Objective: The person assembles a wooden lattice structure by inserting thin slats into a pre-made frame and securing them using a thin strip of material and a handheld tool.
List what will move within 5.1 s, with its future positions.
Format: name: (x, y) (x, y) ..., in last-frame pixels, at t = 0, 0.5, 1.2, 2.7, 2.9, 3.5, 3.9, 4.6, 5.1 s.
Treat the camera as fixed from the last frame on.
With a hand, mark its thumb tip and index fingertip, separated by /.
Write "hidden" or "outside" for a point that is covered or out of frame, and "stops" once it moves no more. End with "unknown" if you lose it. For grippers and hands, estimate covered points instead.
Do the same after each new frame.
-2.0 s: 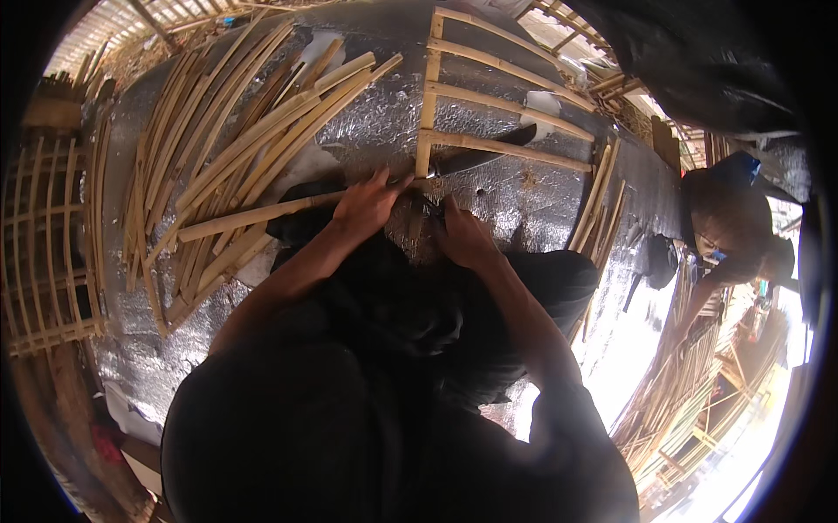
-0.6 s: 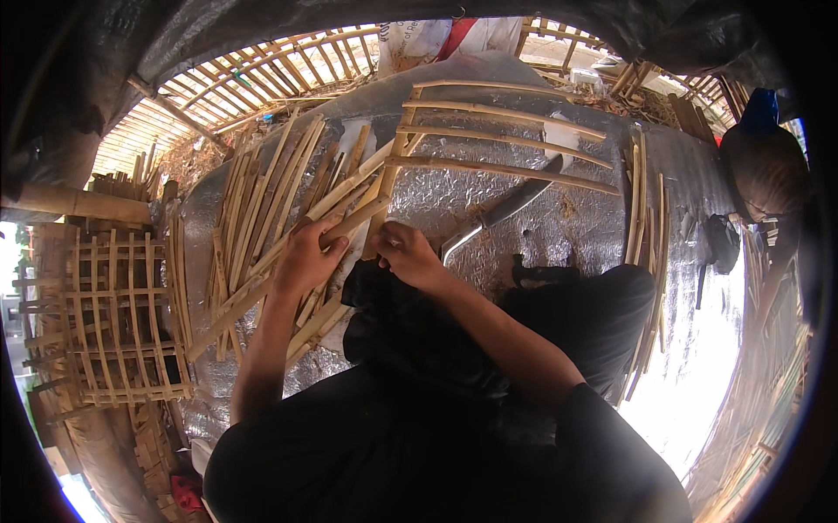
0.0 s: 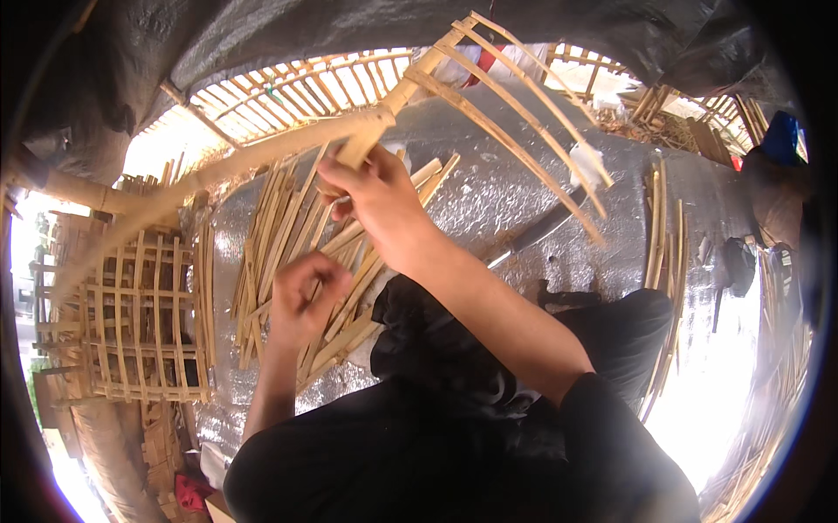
comb-shaped bamboo lattice frame: (491, 85) (625, 135) hidden (508, 136) (479, 144) (498, 153) (507, 176) (505, 183) (503, 190)
wide pale bamboo slat: (216, 173) (98, 44) hidden (679, 204) (674, 216) (642, 289) (595, 355) (591, 300) (563, 260)
left hand: (349, 285)/(340, 275) (482, 102)/(482, 41) (526, 114)/(523, 88) (227, 292)/(418, 252) (254, 291)/(444, 262) (436, 227)/(436, 256) (469, 245)/(501, 262) (462, 263)/(488, 282) (458, 275)/(479, 290)
right hand: (324, 159)/(330, 164) (394, 19)/(471, 8) (193, 80)/(342, 66) (729, 198)/(710, 172) (728, 215)/(712, 192) (705, 289)/(685, 290) (611, 344)/(597, 353) (616, 282)/(606, 274) (575, 223)/(562, 233)

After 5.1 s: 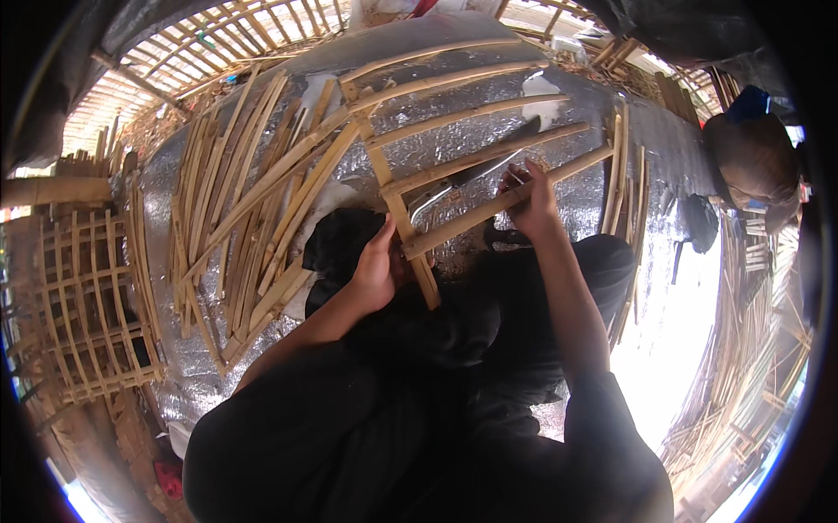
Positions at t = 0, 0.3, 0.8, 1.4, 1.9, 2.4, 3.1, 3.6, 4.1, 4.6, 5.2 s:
comb-shaped bamboo lattice frame: (445, 120) (450, 121) (455, 96) (453, 109) stops
wide pale bamboo slat: (513, 197) (514, 203) (516, 204) (505, 199) (495, 204) stops
yellowish bamboo slat: hidden hidden hidden hidden (318, 179) (318, 179) (320, 175) (218, 167) (213, 212) (182, 203) (267, 189)
left hand: (393, 215)/(418, 230) (412, 211)/(418, 228) (381, 196)/(398, 221) (391, 194)/(381, 197) (305, 248)/(305, 249) (279, 271)/(265, 257) (296, 230)/(282, 227) (227, 235)/(228, 236) (224, 206)/(220, 206) (199, 240)/(199, 230) (225, 250)/(215, 249)
right hand: (527, 159)/(512, 169) (525, 169)/(513, 181) (538, 170)/(521, 181) (512, 190)/(499, 197) (439, 263)/(438, 250) (437, 271)/(435, 261) (434, 267)/(435, 256) stops

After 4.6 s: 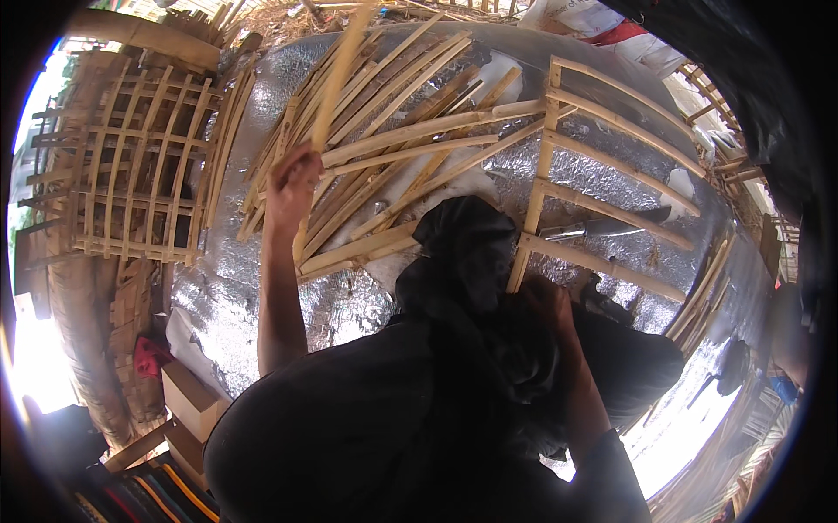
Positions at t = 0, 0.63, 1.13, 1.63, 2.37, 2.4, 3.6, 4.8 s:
yellowish bamboo slat: (326, 115) (416, 144) (402, 153) (402, 153) (402, 153) (402, 153) hidden hidden
dark bamboo slat with a node near one end: hidden hidden hidden (371, 125) (356, 140) (357, 137) (624, 293) (619, 293)
left hand: (312, 158)/(313, 147) (325, 177)/(314, 170) (337, 218)/(326, 220) (320, 217)/(307, 219) (241, 191)/(229, 182) (237, 192)/(223, 186) (511, 286)/(494, 259) (495, 266)/(498, 250)
right hand: (525, 288)/(529, 282) (525, 289)/(529, 280) (526, 289)/(529, 284) (525, 289)/(528, 284) (540, 279)/(545, 274) (541, 279)/(546, 273) (649, 310)/(646, 304) (652, 302)/(643, 297)

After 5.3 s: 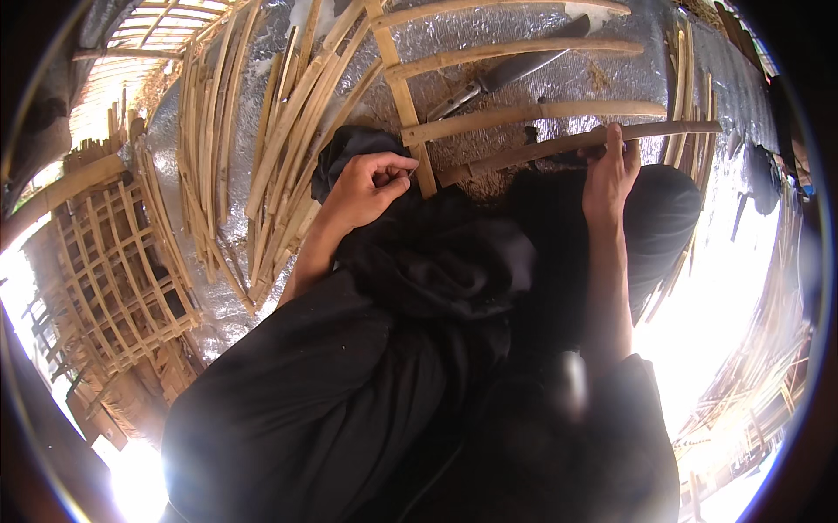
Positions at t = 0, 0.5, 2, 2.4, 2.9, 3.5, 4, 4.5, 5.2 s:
comb-shaped bamboo lattice frame: (478, 22) (475, 23) hidden outside (481, 42) (488, 18) (483, 6) outside outside
wide pale bamboo slat: (537, 111) (535, 110) hidden hidden (552, 97) stops
dark bamboo slat with a node near one end: (583, 140) (585, 138) (557, 159) (562, 164) (583, 142) (574, 147) stops
left hand: (404, 183)/(412, 167) (418, 170)/(402, 147) outside outside (438, 162)/(443, 170) (449, 186)/(444, 172) (442, 184)/(439, 169) (441, 180)/(437, 163) (439, 182)/(435, 162)
right hand: (614, 124)/(608, 125) (612, 125)/(607, 123) (598, 144)/(603, 123) (623, 139)/(615, 126) (626, 130)/(615, 130) (603, 132)/(598, 137) (590, 136)/(588, 134) stops

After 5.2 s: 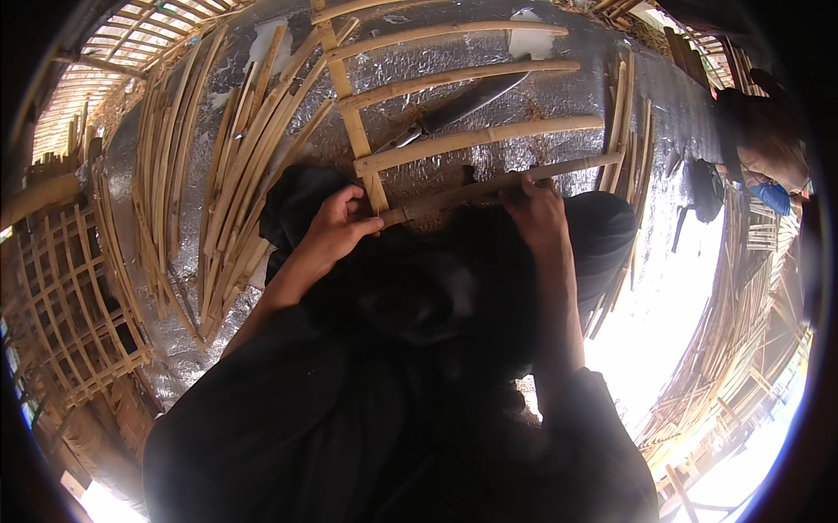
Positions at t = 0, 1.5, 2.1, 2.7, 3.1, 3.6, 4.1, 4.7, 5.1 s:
comb-shaped bamboo lattice frame: (426, 35) (418, 20) (412, 22) stops
wide pale bamboo slat: (484, 135) (458, 111) stops
dark bamboo slat with a node near one end: (505, 182) (474, 159) (479, 167) (483, 170) (485, 170) (479, 170) stops
left hand: (380, 221)/(376, 201) (340, 197)/(333, 174) (345, 196)/(335, 172) (348, 195)/(337, 170) (349, 197)/(340, 171) (331, 185)/(338, 169) (340, 185)/(340, 170) (340, 194)/(338, 169) (337, 193)/(340, 171)
right hand: (526, 175)/(523, 172) (542, 150)/(569, 143) (507, 144)/(525, 106) (500, 144)/(514, 104) (512, 143)/(513, 101) (435, 187)/(431, 168) stops

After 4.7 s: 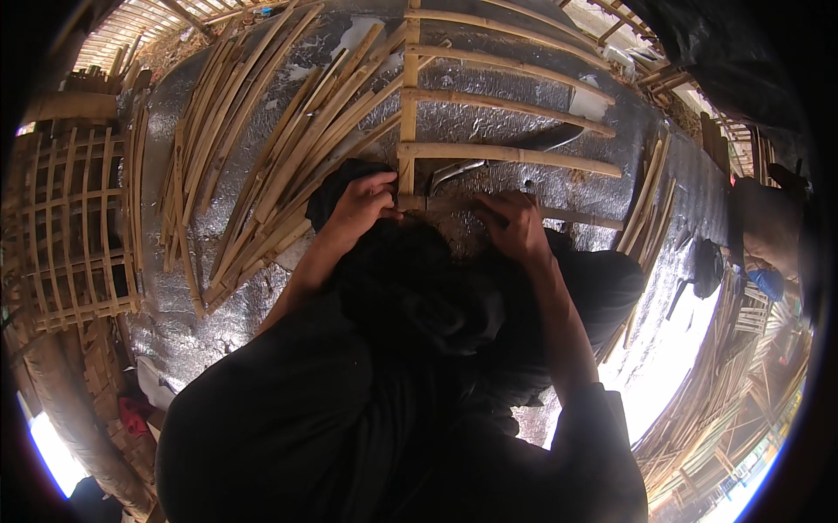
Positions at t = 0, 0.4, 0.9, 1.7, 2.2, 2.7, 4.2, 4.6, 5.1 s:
dark bamboo slat with a node near one end: (513, 209) (514, 209) (521, 210) (530, 216) (524, 215) (339, 152) (317, 144) stops
narrow brown bamboo slat: hidden hidden hidden (272, 168) (224, 173) (179, 140) (513, 201) stops
left hand: (394, 199)/(395, 176) (391, 197)/(396, 178) (409, 205)/(401, 180) (247, 241)/(235, 239) (188, 276)/(180, 273) (194, 241)/(181, 245) (395, 194)/(395, 179) (395, 199)/(393, 176) (395, 199)/(387, 175)
right hand: (481, 215)/(481, 195) (482, 214)/(483, 195) (484, 209)/(482, 195) (487, 210)/(482, 197) (488, 210)/(485, 198) (282, 201)/(265, 167) (501, 209)/(499, 194) stops

